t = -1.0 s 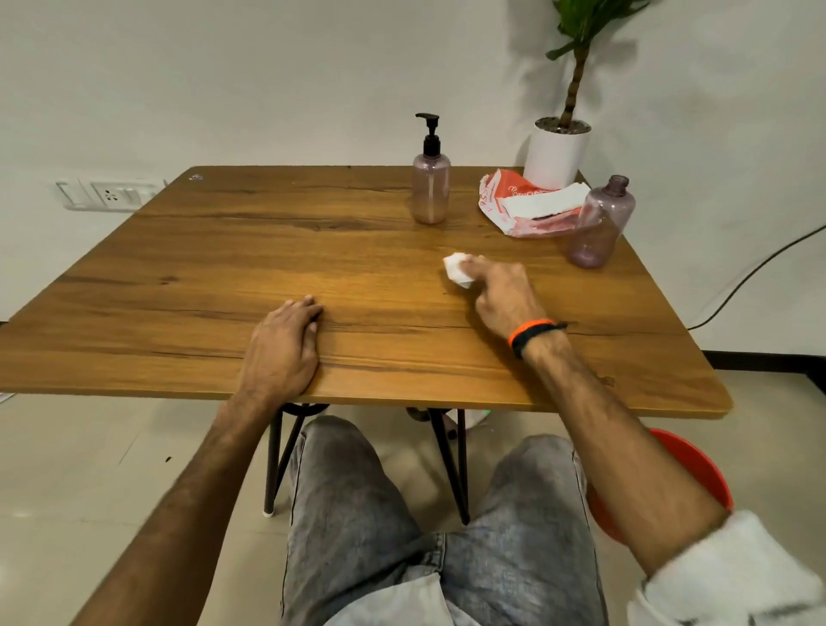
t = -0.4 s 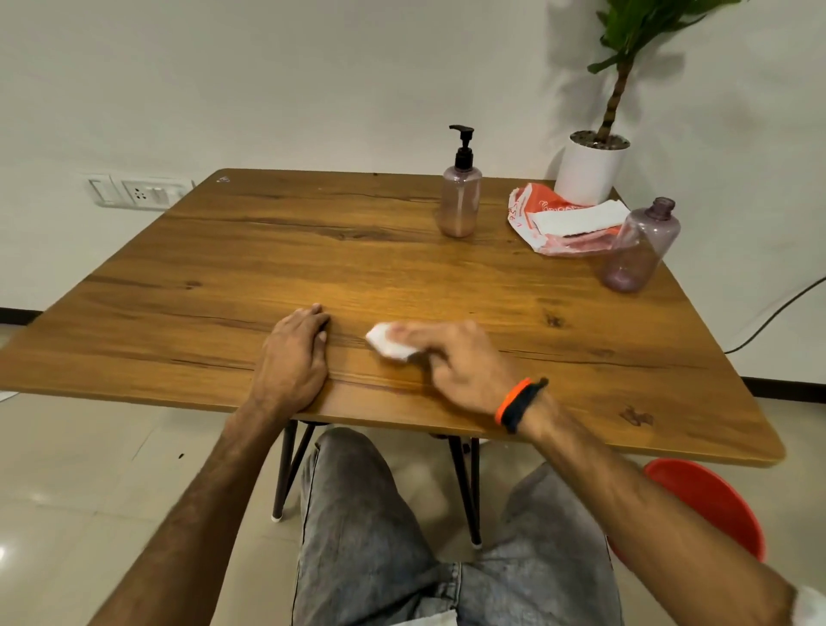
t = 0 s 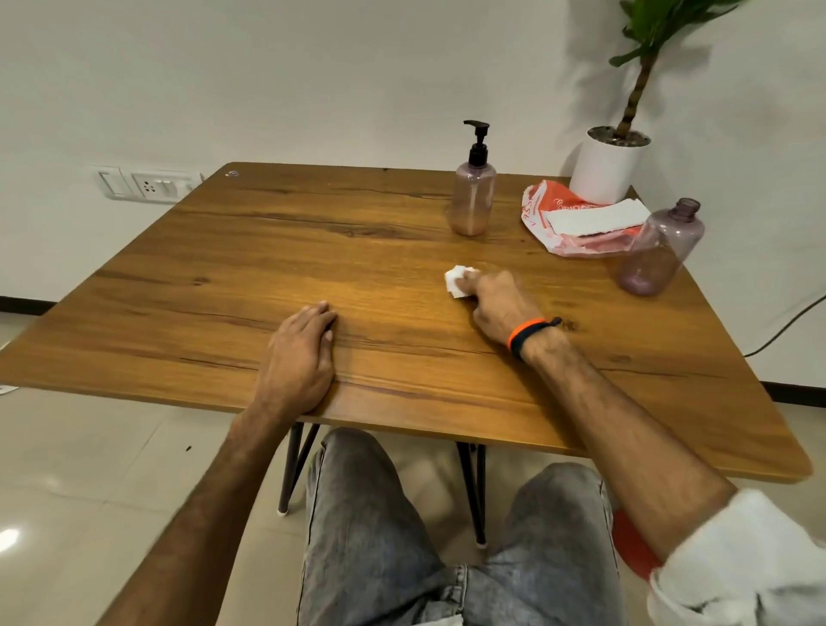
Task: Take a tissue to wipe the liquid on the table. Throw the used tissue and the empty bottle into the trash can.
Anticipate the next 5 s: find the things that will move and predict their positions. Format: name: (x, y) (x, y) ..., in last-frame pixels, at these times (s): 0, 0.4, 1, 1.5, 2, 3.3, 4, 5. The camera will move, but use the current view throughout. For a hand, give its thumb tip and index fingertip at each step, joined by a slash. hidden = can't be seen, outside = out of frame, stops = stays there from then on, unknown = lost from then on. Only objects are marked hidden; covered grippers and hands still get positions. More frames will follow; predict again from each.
crumpled white tissue: (458, 280) (395, 315) (346, 383) (340, 323) (395, 308) (406, 351) (449, 321) (685, 278)
left hand: (330, 334)/(332, 311) (330, 333)/(332, 311) (320, 334)/(328, 310) (301, 335)/(307, 311) (303, 335)/(307, 310) (306, 336)/(309, 314) (434, 329)/(421, 311) (677, 286)/(687, 268)
right hand: (485, 302)/(459, 281) (442, 326)/(399, 303) (392, 384)/(340, 374) (381, 331)/(337, 315) (437, 320)/(396, 302) (418, 358)/(396, 343) (461, 326)/(465, 313) (683, 294)/(690, 279)

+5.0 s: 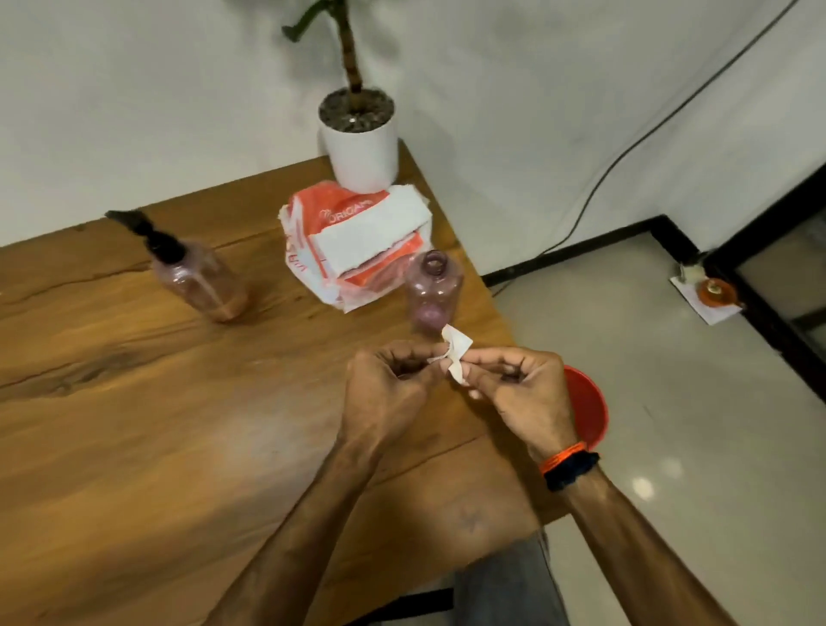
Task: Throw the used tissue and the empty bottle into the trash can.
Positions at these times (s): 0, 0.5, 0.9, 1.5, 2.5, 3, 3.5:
crumpled white tissue: (454, 352) (608, 342) (590, 369) hidden hidden hidden hidden
empty purple bottle without cap: (434, 292) (434, 292) (434, 292) (434, 292) (432, 291) (530, 275) (608, 377)
left hand: (450, 364)/(451, 345) (605, 352)/(607, 338) (596, 383)/(583, 377) (610, 377)/(595, 368) (411, 302)/(397, 258) (557, 277)/(541, 247) (634, 384)/(621, 364)
right hand: (458, 368)/(459, 352) (615, 358)/(615, 342) (603, 400)/(600, 393) (620, 386)/(617, 375) (444, 313)/(448, 273) (545, 298)/(550, 259) (627, 397)/(626, 368)

